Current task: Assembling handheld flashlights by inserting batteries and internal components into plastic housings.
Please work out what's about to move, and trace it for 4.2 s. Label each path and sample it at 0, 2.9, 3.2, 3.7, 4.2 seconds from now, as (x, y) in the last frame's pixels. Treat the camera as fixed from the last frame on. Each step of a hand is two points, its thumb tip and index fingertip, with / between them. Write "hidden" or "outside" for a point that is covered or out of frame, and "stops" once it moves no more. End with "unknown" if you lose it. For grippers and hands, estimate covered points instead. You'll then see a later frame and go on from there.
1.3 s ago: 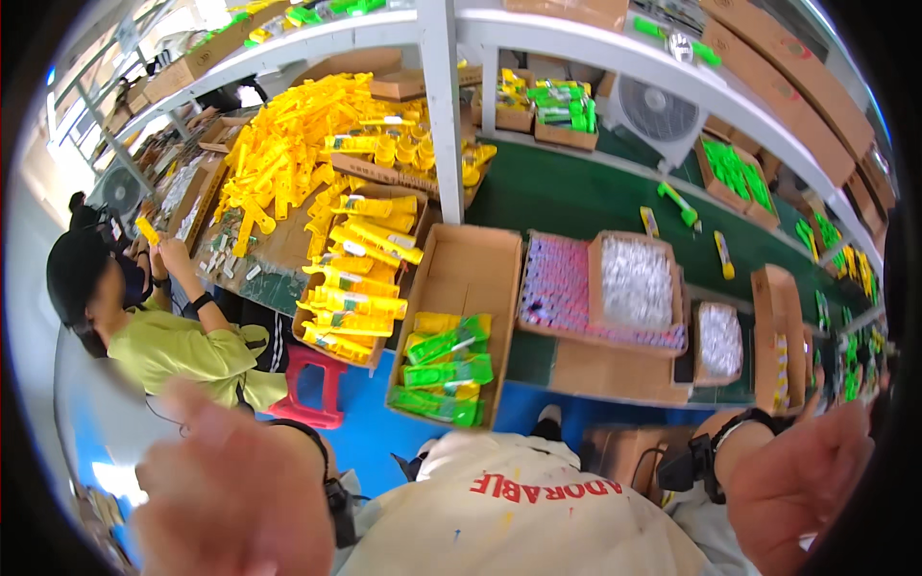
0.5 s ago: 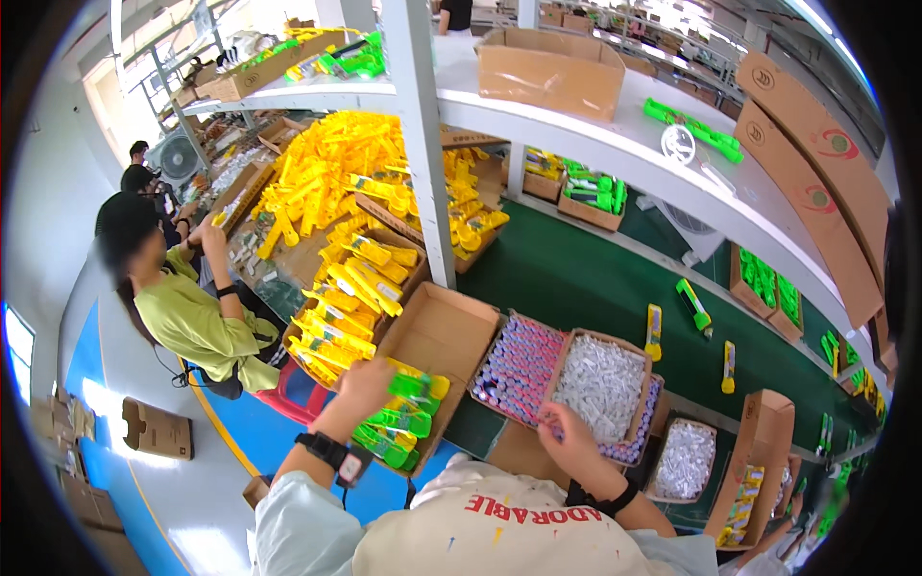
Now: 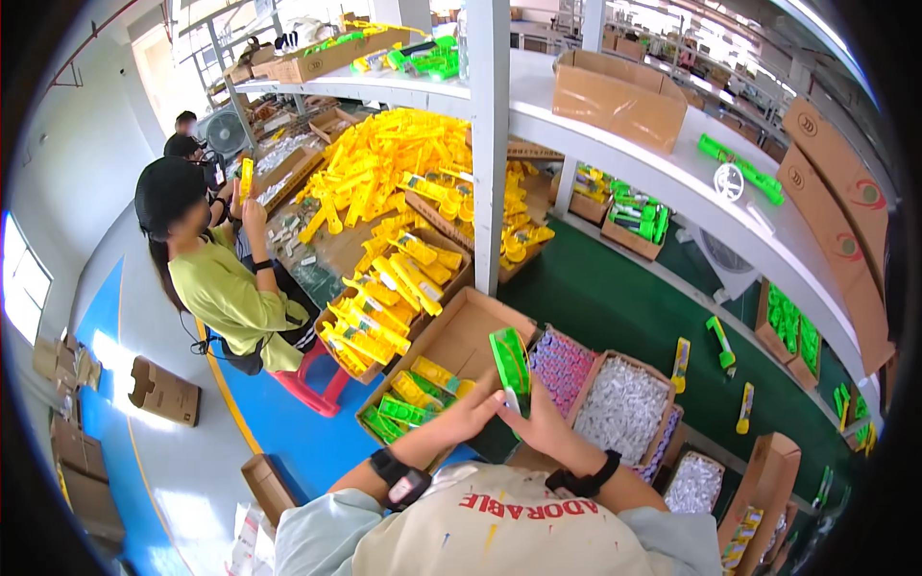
green flashlight housing: (510, 366) (459, 389) (447, 395) (433, 409) (434, 403)
left hand: (503, 396)/(510, 371) (460, 398)/(464, 381) (450, 404)/(453, 388) (437, 419)/(439, 403) (437, 412)/(439, 397)

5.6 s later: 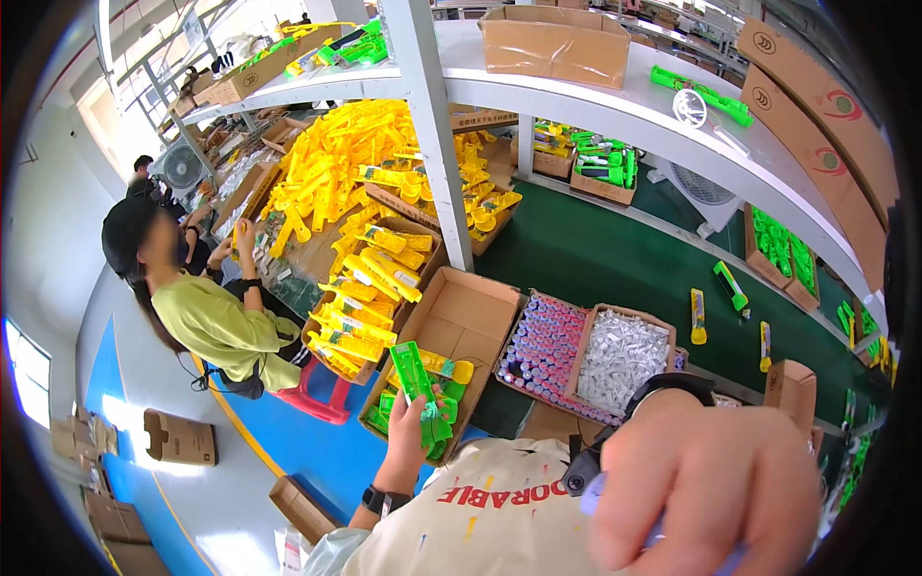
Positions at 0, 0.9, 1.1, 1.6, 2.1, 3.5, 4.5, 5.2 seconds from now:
green flashlight housing: (418, 387) (400, 411) (393, 410) (440, 393) (488, 382) (470, 398) (443, 406) (527, 391)
purple cylindrical battery: (655, 526) (507, 477) (515, 472) (507, 416) (500, 386) (471, 385) (441, 390) (537, 378)
left hand: (423, 398)/(423, 380) (407, 418)/(404, 399) (403, 418)/(398, 394) (451, 414)/(448, 382) (499, 409)/(492, 370) (455, 395)/(479, 391) (450, 403)/(459, 387) (529, 406)/(536, 369)

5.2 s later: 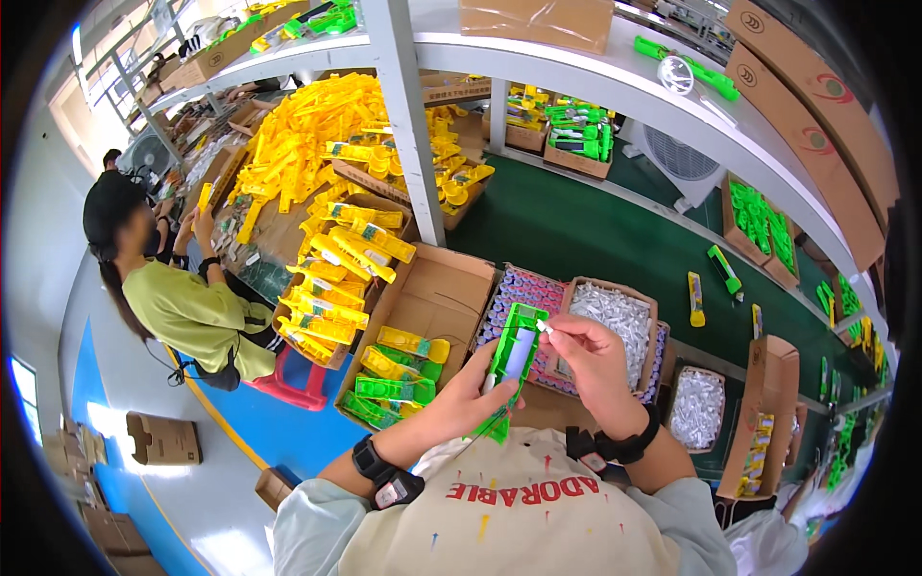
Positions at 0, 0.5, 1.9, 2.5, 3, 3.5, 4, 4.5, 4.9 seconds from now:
green flashlight housing: (510, 369) (514, 371) (518, 331) (671, 285) stops
green flashlight housing: (411, 361) (411, 361) (411, 361) (411, 361) (401, 340) (416, 347) (424, 337) (469, 386) (464, 376)
purple cylindrical battery: (519, 354) (522, 355) (517, 312) hidden hidden hidden hidden hidden (565, 323)
left hand: (512, 385)/(518, 346) (517, 385)/(522, 345) (482, 343)/(478, 326) (430, 338)/(414, 349) (445, 318)/(416, 325) (424, 354)/(409, 335) (433, 361)/(435, 339) (474, 414)/(466, 389) (471, 397)/(485, 370)
right hand: (556, 338)/(552, 325) (558, 343)/(553, 332) (552, 369)/(551, 379) (674, 312)/(674, 317) (593, 313)/(590, 306) (506, 364)/(507, 361) (505, 360)/(507, 356) (519, 347)/(520, 343) (547, 329)/(550, 328)

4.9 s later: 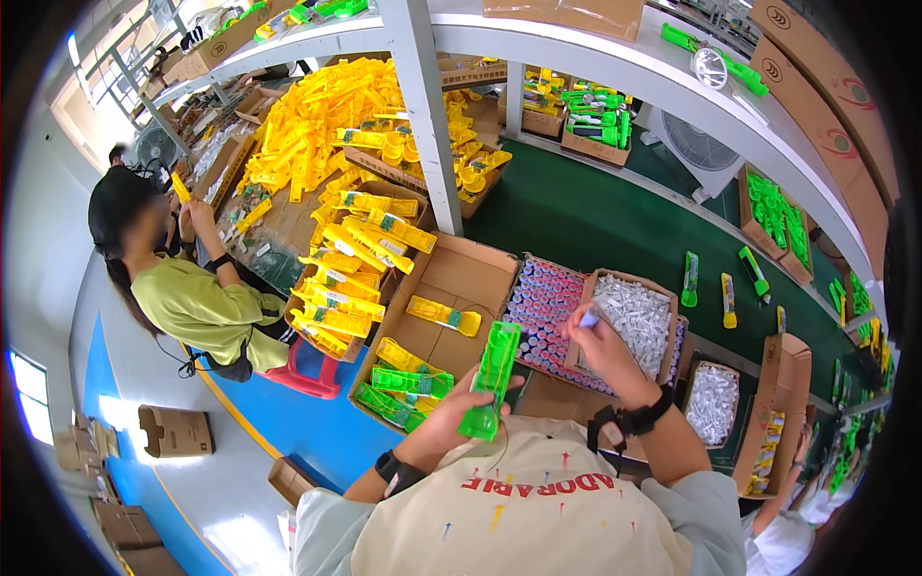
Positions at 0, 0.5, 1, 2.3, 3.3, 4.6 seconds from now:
green flashlight housing: (491, 379) (519, 347) (507, 335) (536, 334) (511, 342) (576, 352)
purple cylindrical battery: (589, 318) (550, 341) (515, 383) (535, 328) (501, 337) (568, 343)
left hand: (493, 394)/(508, 366) (518, 368)/(505, 326) (497, 342)/(507, 323) (532, 365)/(522, 325) (505, 370)/(501, 336) (561, 381)/(564, 336)
right hand: (571, 324)/(573, 323) (523, 343)/(523, 341) (513, 381)/(519, 370) (528, 330)/(543, 324) (618, 340)/(617, 337) (607, 324)/(603, 312)

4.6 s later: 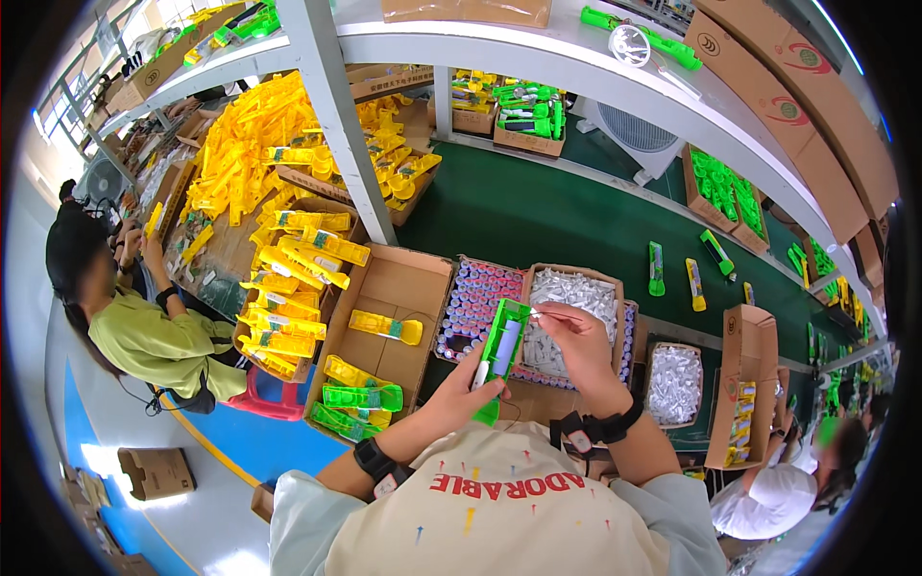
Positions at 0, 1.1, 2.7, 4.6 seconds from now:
green flashlight housing: (498, 360) (506, 360) (522, 323) (636, 269)
purple cylindrical battery: (506, 344) (513, 343) (518, 311) hidden
left hand: (503, 384)/(501, 338) (508, 379)/(515, 344) (525, 343)/(520, 313) (405, 470)/(402, 465)
right hand: (545, 320)/(539, 309) (537, 324)/(527, 310) (536, 371)/(545, 380) (563, 452)/(565, 454)

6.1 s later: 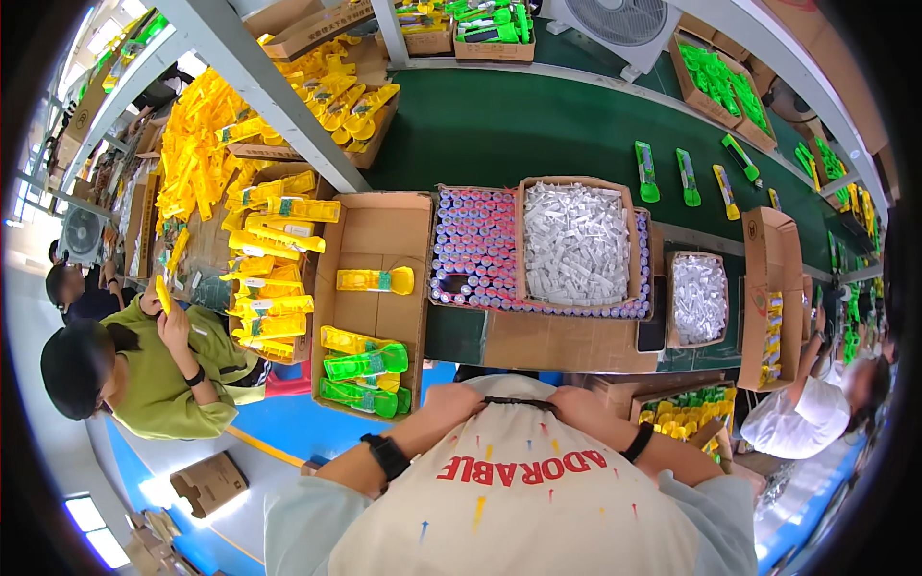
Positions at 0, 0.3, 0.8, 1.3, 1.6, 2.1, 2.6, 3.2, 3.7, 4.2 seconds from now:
green flashlight housing: (364, 363) (364, 363) (364, 363) (366, 351) (365, 365) (399, 374) (382, 371) (394, 361) (379, 389) (367, 405)
left hand: (483, 406)/(470, 404) (483, 404)/(477, 405) (360, 363)/(376, 376) (373, 346)/(381, 357) (367, 362)/(378, 356) (405, 389)/(420, 368) (393, 387)/(400, 361) (395, 359)/(419, 337) (387, 375)/(407, 350) (375, 385)/(392, 361)
right hand: (550, 411)/(551, 405) (556, 407)/(562, 404) (557, 355)/(557, 350) (482, 293)/(480, 294) (480, 289)/(477, 290) (472, 300)/(467, 292) (550, 438)/(521, 435) (474, 295)/(478, 294) (473, 277)/(476, 276) (495, 240)/(478, 249)

